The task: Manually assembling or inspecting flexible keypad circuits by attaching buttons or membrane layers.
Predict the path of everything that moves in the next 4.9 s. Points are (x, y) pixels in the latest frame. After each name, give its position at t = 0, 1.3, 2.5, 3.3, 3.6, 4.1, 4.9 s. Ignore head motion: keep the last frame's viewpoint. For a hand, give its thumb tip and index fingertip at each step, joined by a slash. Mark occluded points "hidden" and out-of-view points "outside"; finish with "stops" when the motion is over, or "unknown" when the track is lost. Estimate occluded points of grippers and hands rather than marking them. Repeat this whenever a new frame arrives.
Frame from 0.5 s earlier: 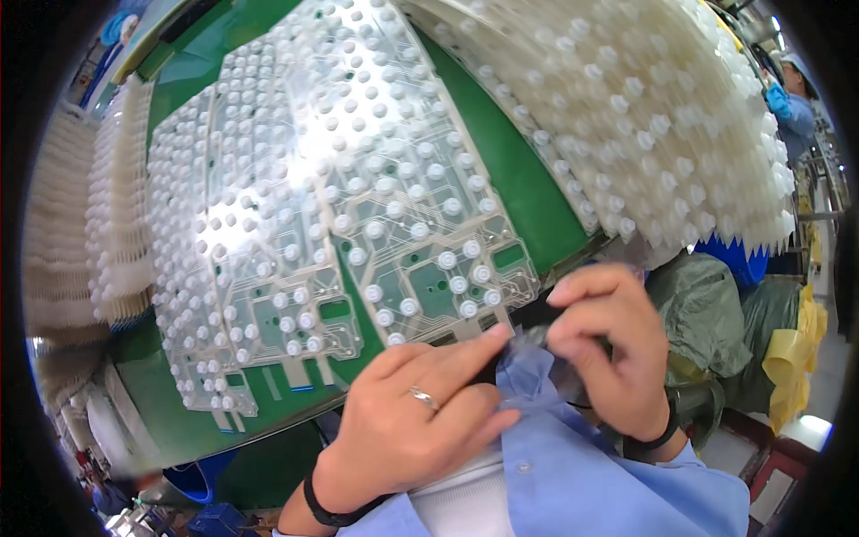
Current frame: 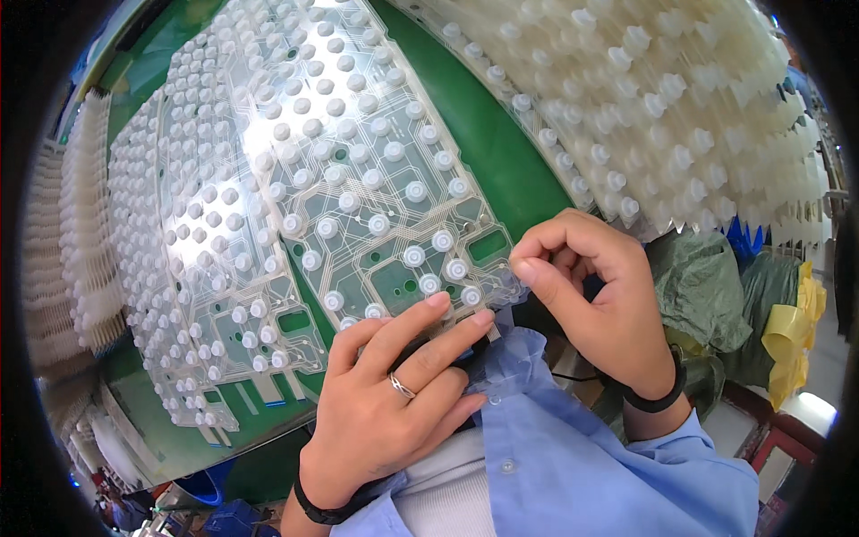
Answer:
translucent keypad membrane with white buttons: (346, 154) (346, 154) (346, 154) (346, 154) (346, 154) (361, 102) hidden
clear plastic sticker backing strip: (470, 365) (472, 361) (472, 370) (473, 364) (473, 361) (437, 431) (241, 433)
small clear film patch: (506, 279) (539, 280) (506, 280) (500, 280) hidden hidden hidden
left hand: (469, 401)/(443, 396) (464, 393)/(438, 393) (464, 402)/(439, 399) (466, 395)/(438, 394) (466, 398)/(440, 396) (423, 459)/(391, 449) (213, 450)/(207, 436)
right hand: (522, 264)/(524, 260) (542, 264)/(540, 252) (521, 265)/(521, 262) (520, 281)/(519, 251) (516, 239)/(540, 217) (540, 348)/(544, 286) unknown

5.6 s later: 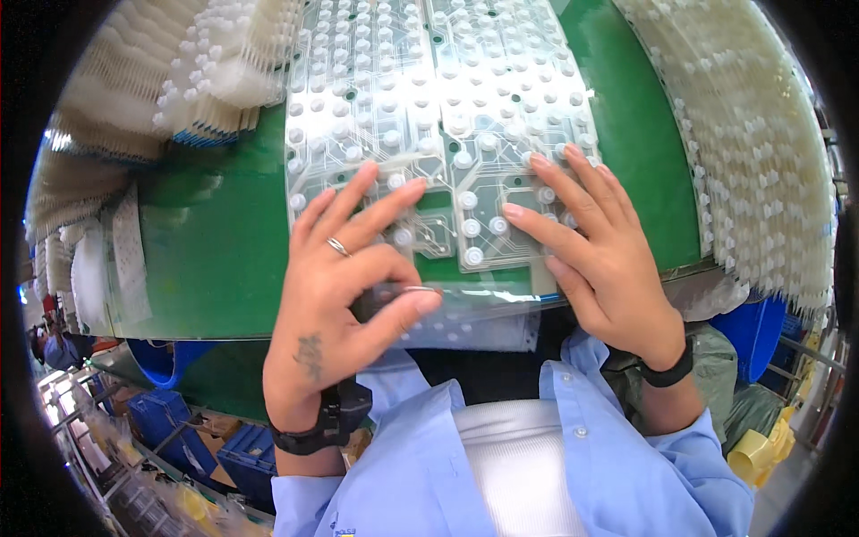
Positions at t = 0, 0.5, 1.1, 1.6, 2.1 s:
clear plastic sticker backing strip: (463, 315) (520, 372) (554, 371) (567, 337) (550, 348)
small clear film patch: hidden hidden hidden (639, 250) (609, 220)
left hand: (424, 311)/(393, 299) (522, 395)/(501, 371) (539, 388)/(523, 372) (541, 355)/(529, 340) (532, 366)/(521, 346)
right hand: (568, 257)/(523, 213) (566, 381)/(562, 351) (591, 371)/(601, 350) (649, 241)/(645, 233) (625, 219)/(624, 215)

